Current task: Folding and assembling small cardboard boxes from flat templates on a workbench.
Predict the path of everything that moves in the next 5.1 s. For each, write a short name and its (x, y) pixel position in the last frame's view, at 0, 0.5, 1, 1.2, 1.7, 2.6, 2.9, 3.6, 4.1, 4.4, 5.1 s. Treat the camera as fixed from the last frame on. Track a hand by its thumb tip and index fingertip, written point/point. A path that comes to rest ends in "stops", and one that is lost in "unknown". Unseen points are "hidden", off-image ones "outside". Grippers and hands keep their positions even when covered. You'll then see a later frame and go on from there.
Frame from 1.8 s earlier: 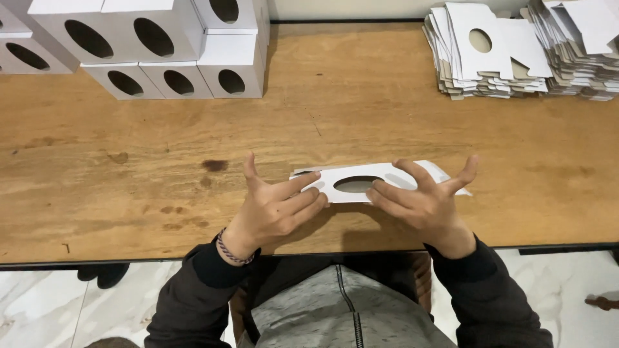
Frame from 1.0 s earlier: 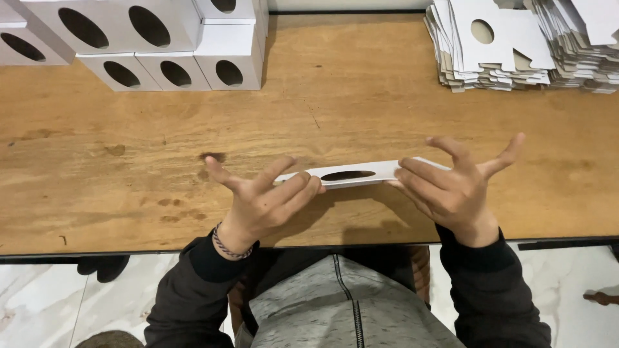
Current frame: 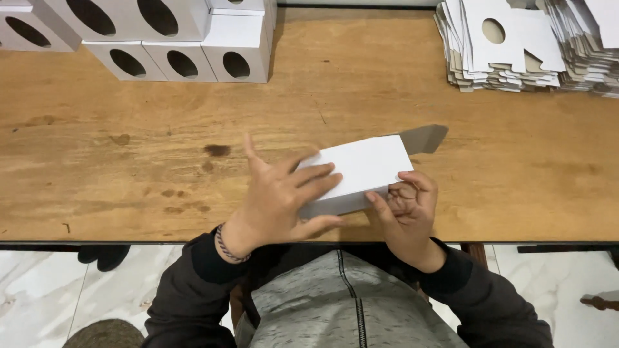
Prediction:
white cardboard box template with oval window: (353, 172) (349, 189) (352, 186) (336, 178) (326, 186) (340, 178) (352, 191) (339, 175) (333, 175) (343, 180) (350, 196)
left hand: (341, 219)/(339, 181) (347, 197)/(349, 195) (320, 176)/(309, 177) (286, 154)/(279, 158) (276, 144)/(281, 151) (353, 205)/(350, 199) (332, 192)/(337, 192) (281, 150)/(286, 152) (285, 140)/(290, 143) (321, 182)/(315, 163) (339, 200)/(340, 200)
right hand: (374, 194)/(407, 176) (369, 211)/(361, 199) (398, 181)/(417, 181) (394, 186)/(411, 188) (365, 220)/(361, 184) (362, 201)/(363, 202) (387, 202)/(389, 197) (364, 198)/(407, 158) (376, 199)/(390, 177) (390, 194)/(401, 198) (385, 202)/(381, 199)

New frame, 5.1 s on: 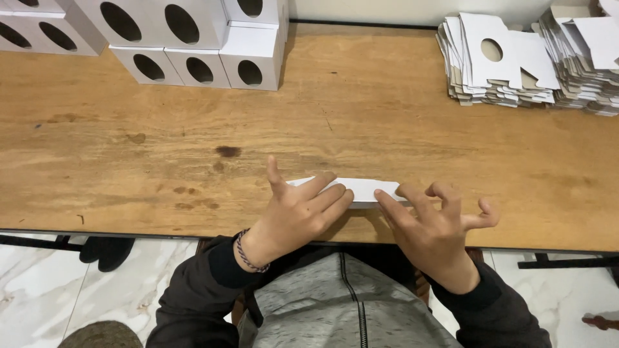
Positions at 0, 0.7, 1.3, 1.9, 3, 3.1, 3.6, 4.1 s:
white cardboard box template with oval window: (356, 191) (364, 191) (366, 197) (364, 174) (363, 172) (360, 171) (345, 128) (338, 132)
left hand: (346, 195)/(347, 196) (345, 187)/(339, 194) (330, 187)/(327, 187) (306, 158)/(312, 160) (329, 180)/(337, 182) (326, 177)/(334, 180) (344, 177)/(251, 117) (334, 164)/(342, 152)
right hand: (389, 196)/(385, 194) (394, 190)/(393, 193) (404, 195)/(418, 187) (353, 212)/(356, 189) (399, 185)/(390, 179) (399, 185)/(389, 180) (396, 175)/(393, 170) (351, 203)/(353, 182)

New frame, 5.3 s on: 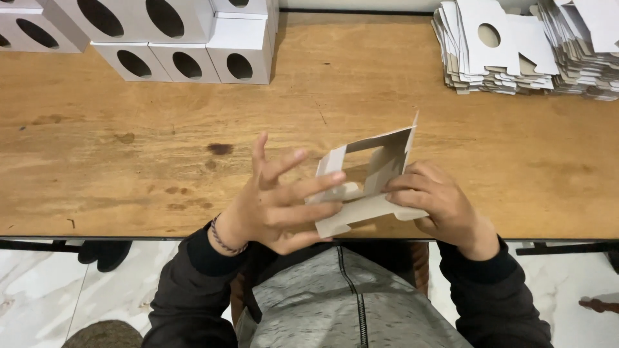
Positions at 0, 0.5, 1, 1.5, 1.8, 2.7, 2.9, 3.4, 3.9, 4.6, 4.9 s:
white cardboard box template with oval window: (368, 179) (365, 165) (367, 161) (360, 160) (362, 162) (364, 171) (363, 170) (362, 168) (363, 170) (352, 167) (343, 166)
left hand: (324, 239)/(344, 208) (327, 186)/(338, 189) (330, 203)/(338, 176) (314, 160)/(336, 165) (306, 178)/(336, 179) (323, 191)/(345, 189) (323, 198)/(342, 188) (341, 172)/(342, 172) (341, 182)/(350, 182) (322, 172)/(323, 173) (342, 188)/(349, 181)
right hand: (408, 197)/(388, 198) (402, 193)/(388, 199) (396, 170)/(377, 187) (395, 166)/(377, 172) (390, 165)/(373, 176) (377, 183)/(376, 178) (369, 178)/(366, 170) (364, 175)/(369, 173) (372, 186)/(364, 183) (385, 173)/(380, 177) (370, 193)/(363, 190)

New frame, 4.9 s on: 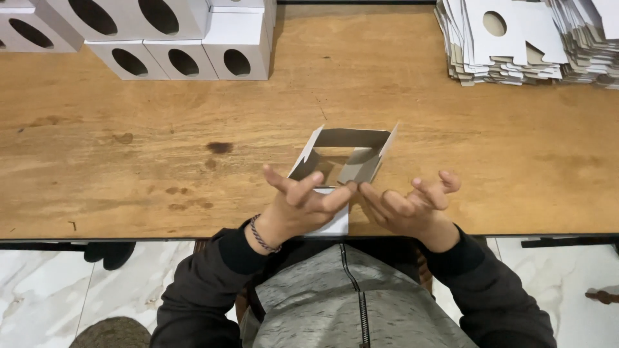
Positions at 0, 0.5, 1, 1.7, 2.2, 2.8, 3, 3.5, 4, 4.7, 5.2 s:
white cardboard box template with oval window: (343, 164) (358, 159) (364, 155) (359, 154) (344, 161) (349, 151) (347, 153) (355, 147) (355, 155) (358, 123) (349, 160)
left hand: (342, 188)/(350, 180) (308, 173)/(324, 174) (325, 176)/(308, 193) (315, 165)/(309, 180) (321, 183)/(342, 179) (350, 189)/(352, 172) (345, 196)/(352, 179) (326, 186)/(340, 184) (336, 206)/(348, 200) (308, 182)/(335, 135) (289, 197)/(304, 177)
right hand: (371, 192)/(364, 189) (398, 177)/(393, 173) (401, 163)/(400, 169) (405, 169)/(399, 171) (374, 183)/(382, 185) (396, 183)/(384, 196) (381, 196)/(368, 207) (388, 193)/(377, 204) (394, 204)/(389, 206) (410, 151)/(403, 153) (390, 175)/(380, 178)

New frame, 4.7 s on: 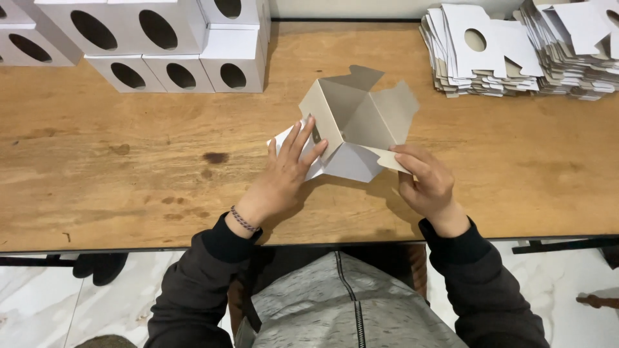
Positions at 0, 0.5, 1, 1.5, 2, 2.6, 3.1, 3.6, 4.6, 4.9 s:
white cardboard box template with oval window: (350, 130) (342, 166) (341, 166) (341, 170) (339, 166) (341, 167) (337, 165) stops
left hand: (303, 189)/(329, 142) (284, 203)/(299, 184) (329, 197)/(344, 192) (326, 204)/(346, 202) (347, 196)/(346, 196) (332, 189)/(329, 192) (338, 193)/(338, 194) (333, 185)/(333, 190) (325, 180)/(326, 168) (336, 199)/(327, 182)
right hand: (400, 156)/(393, 158) (381, 180)/(372, 183) (370, 201)/(361, 194) (364, 209)/(360, 203) (354, 195)/(358, 192) (365, 195)/(381, 192) (358, 197)/(371, 193) (347, 193)/(357, 192) (359, 186)/(369, 184) (355, 190)/(366, 186)

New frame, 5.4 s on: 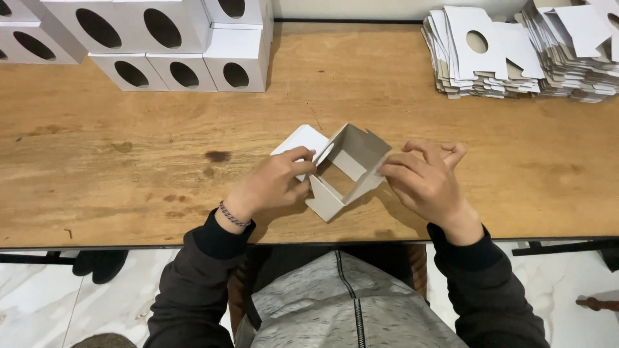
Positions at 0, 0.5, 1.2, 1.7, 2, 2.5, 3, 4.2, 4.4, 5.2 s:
white cardboard box template with oval window: (343, 167) (343, 162) (341, 166) (341, 165) (339, 162) (343, 156) (341, 161) (339, 153) (344, 157) (343, 164)
left hand: (307, 182)/(314, 176) (322, 190)/(333, 182) (336, 188)/(336, 183) (339, 188)/(333, 188) (338, 184)/(329, 186) (360, 186)/(360, 185) (310, 176)/(313, 176) (335, 193)/(340, 173) (331, 193)/(341, 184) (319, 182)/(338, 178)
right hand: (387, 169)/(382, 173) (369, 191)/(365, 195) (355, 201)/(351, 197) (356, 192)/(348, 184) (373, 183)/(365, 183) (368, 186)/(371, 183) (371, 180)/(379, 182) (363, 193)/(355, 193) (356, 205)/(350, 206) (360, 187)/(350, 185)

